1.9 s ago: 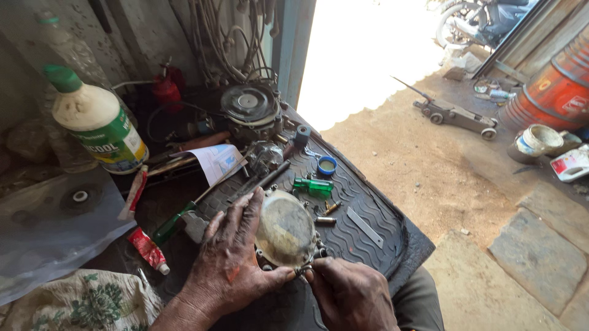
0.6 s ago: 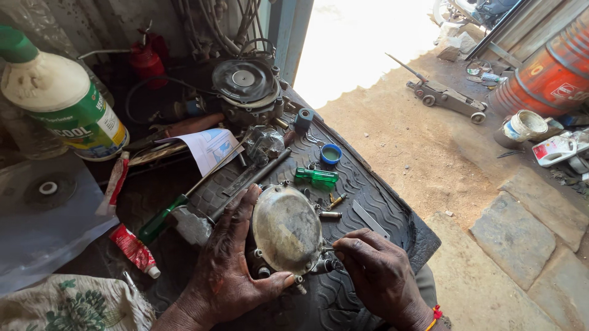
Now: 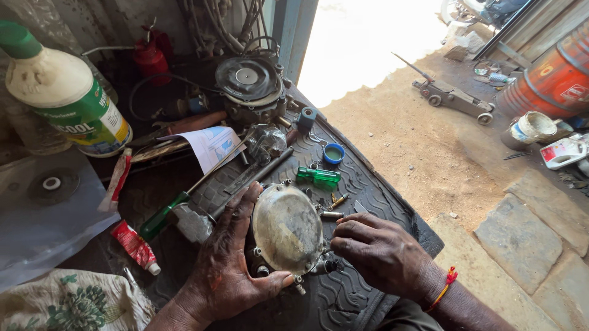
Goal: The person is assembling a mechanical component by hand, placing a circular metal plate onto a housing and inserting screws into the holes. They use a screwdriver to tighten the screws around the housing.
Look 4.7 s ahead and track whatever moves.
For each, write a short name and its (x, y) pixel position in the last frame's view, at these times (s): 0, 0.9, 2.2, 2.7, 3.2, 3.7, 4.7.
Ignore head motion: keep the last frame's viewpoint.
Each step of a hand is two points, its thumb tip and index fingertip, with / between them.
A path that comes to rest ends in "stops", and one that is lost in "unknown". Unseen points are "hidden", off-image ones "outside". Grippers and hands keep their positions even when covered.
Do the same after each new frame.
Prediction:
round metal housing with domed cover: (287, 231) (286, 233) (284, 233) (282, 238) (278, 238) (283, 242) (286, 241)
small L-shaped hex key: (329, 248) (331, 243) (326, 252) (326, 255) (326, 257) (325, 260) (339, 267)
left hand: (290, 279)/(251, 184) (288, 282)/(251, 185) (287, 281)/(250, 186) (287, 287)/(245, 188) (284, 289)/(240, 191) (288, 290)/(248, 192) (292, 289)/(249, 191)
right hand: (351, 260)/(335, 245) (341, 253)/(336, 236) (340, 259)/(334, 246) (349, 254)/(340, 240) (351, 252)/(344, 239) (335, 267)/(333, 258) (335, 311)/(335, 288)

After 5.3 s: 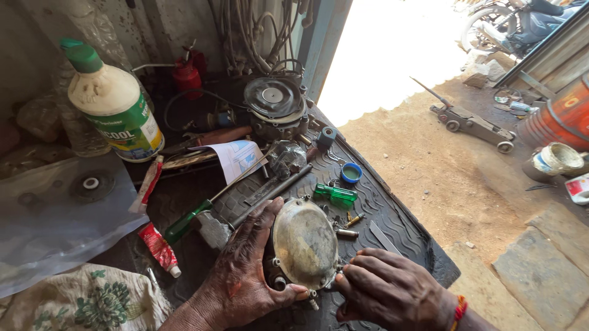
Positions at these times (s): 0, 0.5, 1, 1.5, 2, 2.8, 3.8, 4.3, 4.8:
small L-shaped hex key: (340, 267) (326, 257) (330, 256) (327, 254) (329, 245) (331, 253) (349, 205) (333, 202) (335, 197)
right hand: (342, 315)/(338, 278) (315, 268)/(327, 260) (336, 264)/(339, 260) (334, 265)/(339, 257) (336, 256)/(340, 252) (345, 269)/(345, 262) (345, 220)/(351, 210) (343, 214)/(348, 211) (341, 214)/(334, 180)

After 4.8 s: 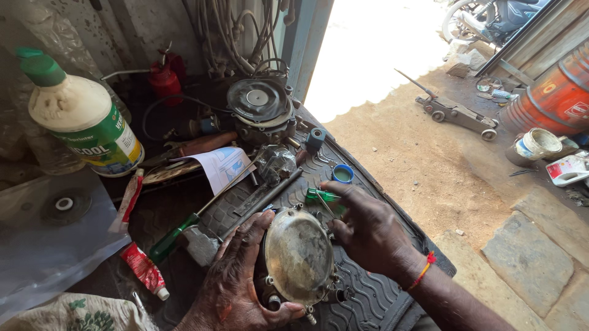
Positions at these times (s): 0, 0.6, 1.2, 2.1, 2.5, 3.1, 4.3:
small L-shaped hex key: (327, 206) (343, 239) (341, 226) (335, 230) (337, 230) (339, 232) (323, 211)
right hand: (334, 223)/(325, 188) (356, 276)/(348, 261) (350, 221)/(331, 204) (335, 229)/(362, 244) (336, 227)/(355, 239) (343, 230)/(351, 238) (330, 213)/(331, 207)

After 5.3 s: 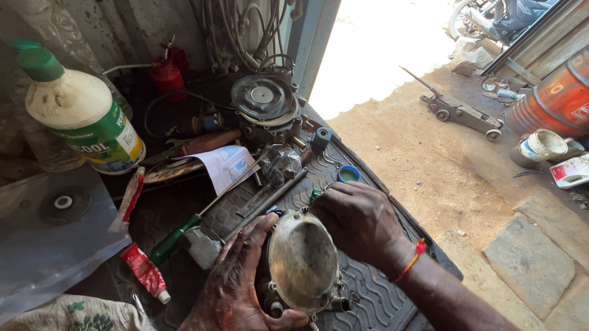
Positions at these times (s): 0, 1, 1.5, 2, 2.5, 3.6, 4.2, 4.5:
round metal housing with domed cover: (303, 263) (298, 263) (300, 264) (302, 266) (302, 266) (294, 272) stops
small L-shaped hex key: (308, 211) (314, 220) (310, 235) (294, 225) (299, 226) (276, 204) (246, 215) (238, 214)
left hand: (306, 318)/(269, 215) (300, 315)/(264, 215) (302, 318)/(266, 216) (304, 317)/(266, 216) (302, 317)/(265, 214) (300, 319)/(260, 215) (297, 319)/(258, 223) (296, 314)/(258, 223)
right hand: (310, 213)/(321, 212) (320, 260)/(297, 224) (307, 261)/(311, 231) (290, 237)/(311, 220) (315, 228)/(304, 212) (280, 228)/(287, 214) (269, 227)/(267, 216) (242, 237)/(248, 214)

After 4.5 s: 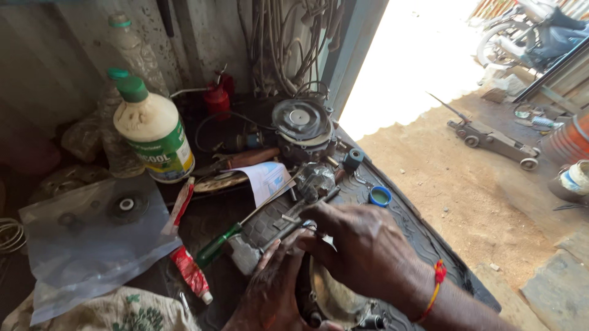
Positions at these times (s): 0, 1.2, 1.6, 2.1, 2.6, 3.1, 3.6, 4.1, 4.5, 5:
round metal housing with domed cover: (336, 285) (342, 281) (339, 281) (340, 281) (339, 275) (337, 276) (337, 276) (337, 276) (341, 275) (345, 275)
small L-shaped hex key: (294, 221) (335, 236) (331, 235) (322, 236) (330, 290) (322, 294) (322, 294) (326, 293) (329, 298) (342, 302)
left hand: (337, 325)/(304, 233) (345, 327)/(310, 223) (346, 330)/(310, 221) (343, 330)/(306, 227) outside/(309, 226) outside/(309, 227) outside/(308, 226) outside/(309, 226) (344, 327)/(307, 229) (354, 319)/(308, 234)
right hand: (298, 242)/(303, 222) (349, 254)/(349, 232) (337, 250)/(338, 231) (333, 241)/(331, 234) (340, 298)/(341, 286) (330, 305)/(334, 294) (328, 302)/(336, 297) (331, 304)/(348, 299) (347, 316)/(350, 308) (355, 320)/(364, 322)

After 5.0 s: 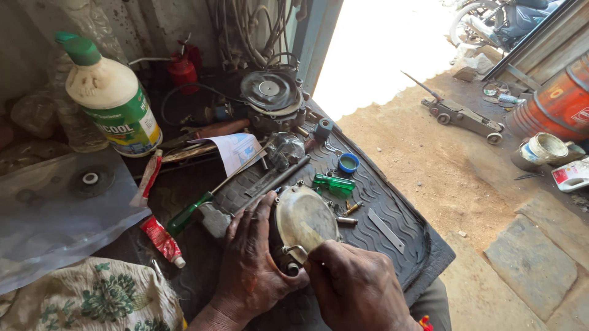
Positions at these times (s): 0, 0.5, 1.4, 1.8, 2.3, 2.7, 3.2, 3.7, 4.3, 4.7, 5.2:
round metal housing with domed cover: (305, 229) (310, 232) (312, 216) (311, 216) stops
small L-shaped hex key: (297, 249) (304, 248) (340, 251) (335, 250) (337, 253) (336, 254) (337, 250) (343, 245) (350, 240) stops
left hand: (313, 268)/(268, 193) (324, 275)/(271, 195) (324, 263)/(273, 178) (323, 264)/(273, 180) (323, 263)/(273, 182) (324, 261)/(274, 181) (324, 265)/(277, 180) (311, 274)/(279, 178) (311, 272)/(283, 173) stops
right hand: (310, 264)/(317, 265) (312, 249)/(317, 248) (345, 254)/(344, 246) (351, 261)/(339, 245) (338, 257)/(348, 251) (338, 258)/(349, 252) (335, 258)/(350, 257) (374, 236)/(375, 231) (356, 244)/(358, 239) (362, 250)/(354, 239) (361, 252)/(353, 243)

